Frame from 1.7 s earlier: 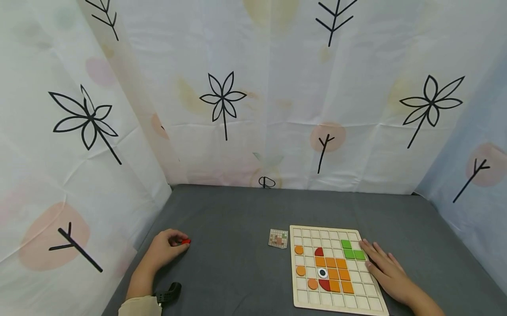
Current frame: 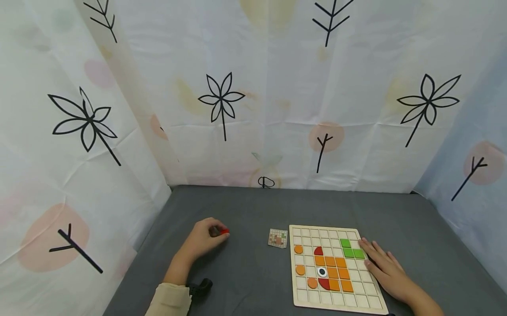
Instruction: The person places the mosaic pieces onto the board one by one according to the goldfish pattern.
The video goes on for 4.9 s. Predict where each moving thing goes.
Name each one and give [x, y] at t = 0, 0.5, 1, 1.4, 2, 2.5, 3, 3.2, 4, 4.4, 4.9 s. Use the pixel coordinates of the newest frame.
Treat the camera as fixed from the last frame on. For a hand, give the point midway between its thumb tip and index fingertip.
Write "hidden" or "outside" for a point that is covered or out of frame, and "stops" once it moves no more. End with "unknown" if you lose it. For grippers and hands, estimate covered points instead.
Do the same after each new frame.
red mosaic piece: [224, 231] [249, 228] [274, 229] [297, 236] [336, 253] [357, 270] [358, 281] [358, 282] [359, 287] stops
left hand: [226, 236] [251, 233] [277, 234] [301, 241] [340, 259] [362, 276] [362, 286] [362, 287] [363, 293] stops

